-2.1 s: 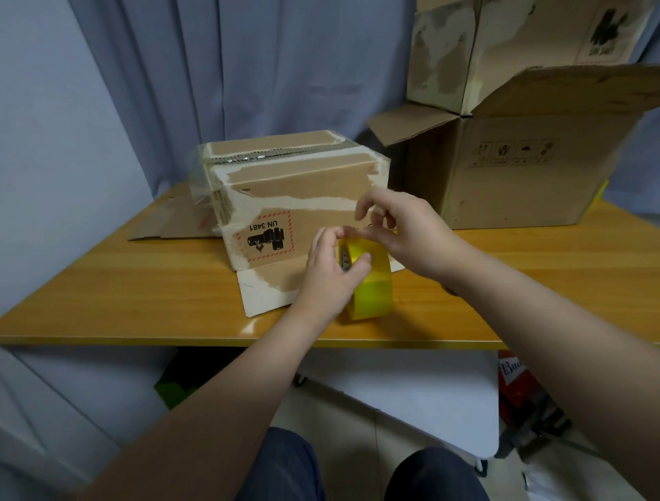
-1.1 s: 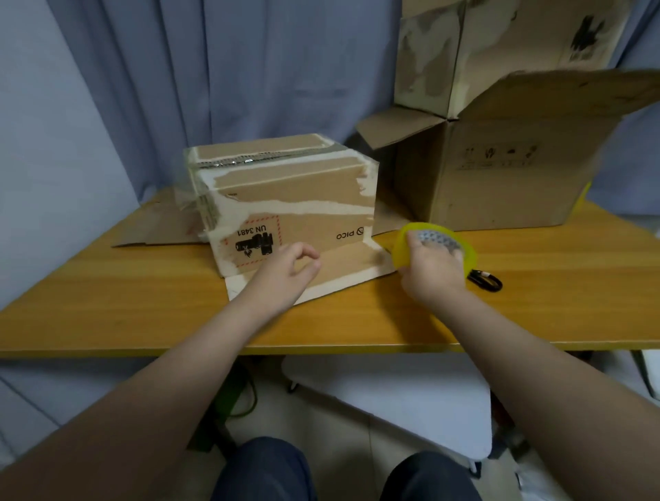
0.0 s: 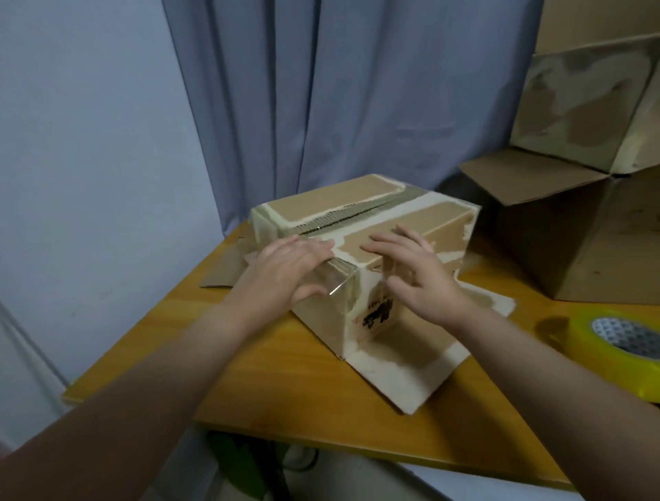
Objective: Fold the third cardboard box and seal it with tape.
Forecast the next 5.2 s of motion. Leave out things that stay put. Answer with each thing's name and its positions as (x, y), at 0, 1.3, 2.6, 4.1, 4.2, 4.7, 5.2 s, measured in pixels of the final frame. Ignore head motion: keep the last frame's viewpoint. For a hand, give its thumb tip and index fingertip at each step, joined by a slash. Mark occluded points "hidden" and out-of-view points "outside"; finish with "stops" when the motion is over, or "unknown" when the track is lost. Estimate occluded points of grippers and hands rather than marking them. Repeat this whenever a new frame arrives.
small PICO cardboard box: (366, 258) (397, 271) (433, 267) (427, 257) (426, 255) (434, 255) (430, 268)
left hand: (324, 290)/(330, 249) (444, 296)/(445, 251) (371, 234)/(379, 232) (491, 253)/(463, 223) (493, 266)/(460, 222) (435, 258)/(411, 215) (353, 304)/(382, 267)
right hand: (381, 272)/(360, 241) (452, 310)/(476, 245) (384, 217)/(377, 216) (492, 269)/(490, 237) (491, 272)/(489, 241) (496, 241)/(478, 238) (507, 248)/(513, 241)

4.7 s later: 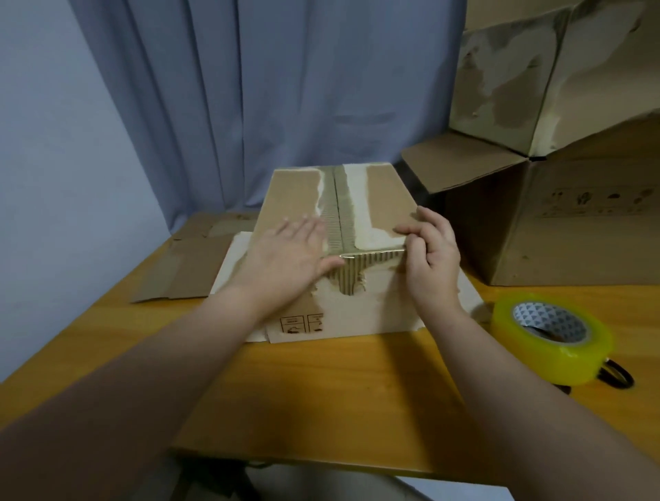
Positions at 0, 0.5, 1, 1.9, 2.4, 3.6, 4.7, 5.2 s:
small PICO cardboard box: (343, 251) (335, 262) (320, 278) (280, 285) (298, 280) (361, 292) stops
yellow tape roll: (551, 337) (551, 337) (551, 337) (551, 337) (551, 337) (479, 230) (425, 220) (393, 223)
left hand: (344, 254)/(327, 209) (244, 311)/(280, 269) (347, 301)/(322, 246) (288, 337)/(293, 293) (336, 302)/(328, 263) (445, 188)/(441, 187) (244, 197)/(249, 222) (236, 256)/(239, 276)
right hand: (412, 232)/(394, 230) (421, 239)/(432, 231) (353, 263)/(404, 233) (330, 249)/(354, 213) (377, 304)/(387, 255) (513, 266)/(494, 218) (459, 210)/(410, 152) (400, 196)/(374, 156)

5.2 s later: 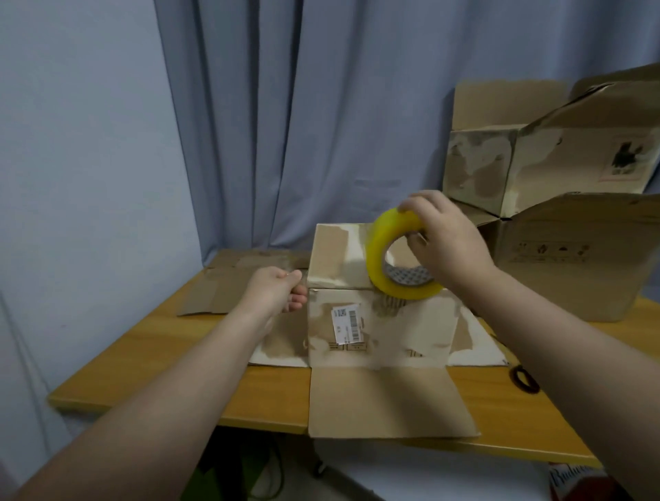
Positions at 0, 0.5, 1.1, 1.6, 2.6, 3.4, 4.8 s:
yellow tape roll: (407, 255) (400, 254) (366, 258) (373, 257) (376, 255) (376, 253) (453, 262)
left hand: (297, 271)/(300, 284) (298, 271)/(295, 286) (284, 283)/(282, 293) (303, 306)/(304, 315) (310, 305)/(315, 267) (320, 295)/(325, 267) (356, 300)/(365, 283)
right hand: (416, 233)/(401, 208) (404, 211)/(405, 200) (342, 221)/(356, 195) (359, 210)/(367, 200) (365, 210)/(370, 202) (370, 209)/(373, 204) (400, 263)/(398, 214)

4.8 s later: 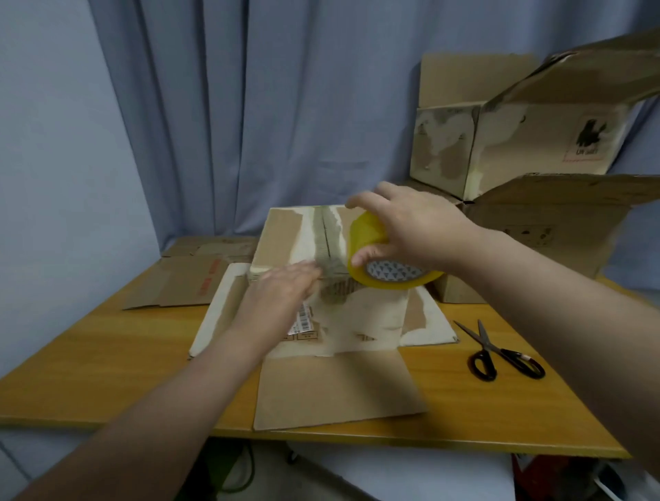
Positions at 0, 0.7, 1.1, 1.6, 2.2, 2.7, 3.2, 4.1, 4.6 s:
small PICO cardboard box: (328, 289) (308, 285) (308, 285) (306, 280) (306, 270) (274, 265) (270, 263) (284, 272) (313, 272)
yellow tape roll: (394, 253) (457, 276) (447, 290) (429, 307) (385, 373) (269, 371) (291, 372) (275, 371) (287, 339)
left hand: (307, 293)/(318, 274) (288, 279)/(295, 253) (287, 280)/(296, 258) (357, 277)/(365, 246) (301, 311)/(324, 288) (208, 312)/(202, 281) (233, 289)/(228, 296) (223, 266)/(223, 273) (236, 265)/(236, 279)
right hand: (344, 254)/(346, 199) (417, 277)/(391, 253) (411, 287)/(380, 257) (402, 295)/(377, 258) (350, 345)/(339, 289) (239, 321)/(250, 277) (255, 342)/(255, 290) (231, 335)/(240, 297) (255, 298)/(271, 293)

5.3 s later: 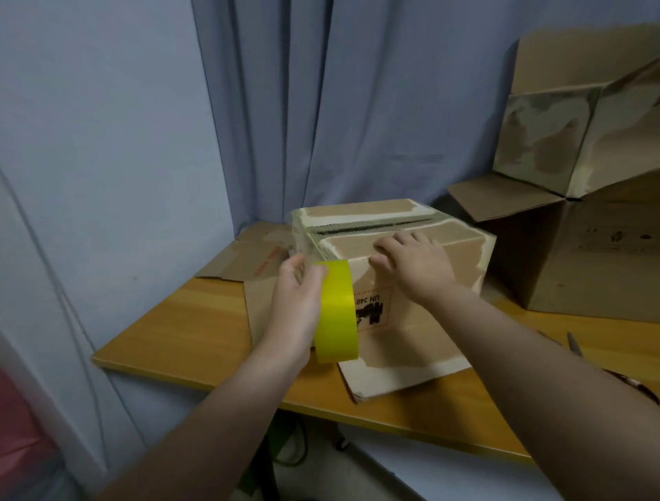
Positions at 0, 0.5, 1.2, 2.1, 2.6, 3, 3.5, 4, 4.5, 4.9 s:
yellow tape roll: (333, 311) (320, 340) (321, 334) (342, 333) (361, 325) (363, 332) (344, 344) (325, 347) (313, 351) (311, 351)
black-handled scissors: (583, 358) (583, 358) (583, 358) (583, 358) (583, 358) (582, 395) (429, 330) (392, 311) (373, 294) (364, 296)
left hand: (320, 260)/(307, 247) (319, 282)/(300, 280) (322, 291)/(301, 285) (343, 282)/(320, 283) (368, 296)/(333, 303) (377, 312)/(344, 308) (344, 306)/(330, 302) (320, 298)/(321, 319) (304, 297)/(310, 304) (312, 298)/(312, 302)
right hand: (370, 252)/(375, 243) (360, 249)/(373, 245) (313, 265)/(310, 238) (327, 252)/(319, 244) (529, 345)/(528, 327) (584, 401)/(595, 386) (416, 352)/(420, 318) (388, 326)/(384, 322) (380, 313)/(366, 308) (370, 315)/(356, 308)

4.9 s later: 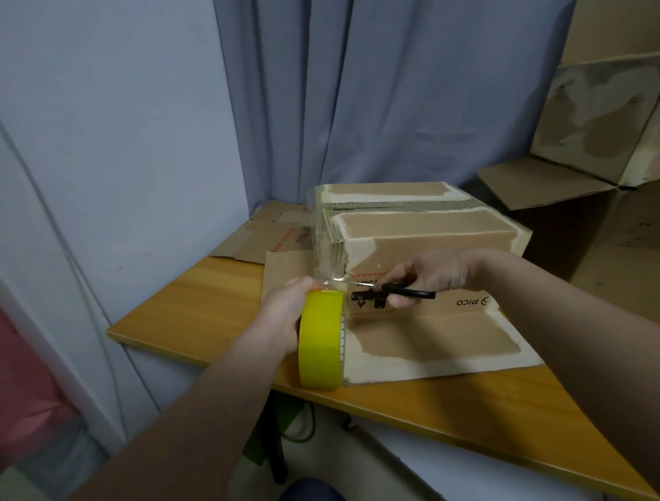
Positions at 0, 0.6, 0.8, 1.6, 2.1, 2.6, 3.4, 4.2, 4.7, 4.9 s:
yellow tape roll: (323, 339) (323, 339) (323, 339) (434, 349) (635, 398) (641, 402) (624, 402) (642, 364) (641, 358) (641, 358)
black-handled scissors: (382, 287) (373, 285) (373, 287) (481, 332) (585, 364) outside stops
left hand: (326, 284)/(326, 289) (327, 284)/(327, 292) (324, 285)/(327, 290) (426, 278)/(435, 285) (598, 328)/(617, 337) (624, 357)/(602, 323) (603, 349)/(600, 344) (532, 318)/(525, 311) (388, 243)/(385, 218) (332, 242)/(353, 230)
right hand: (387, 307)/(372, 297) (371, 303)/(361, 294) (370, 306)/(360, 295) (485, 349)/(492, 332) outside (617, 325)/(616, 329) (607, 333)/(593, 318) (581, 365)/(610, 315) (423, 265)/(426, 228) (370, 240)/(372, 229)

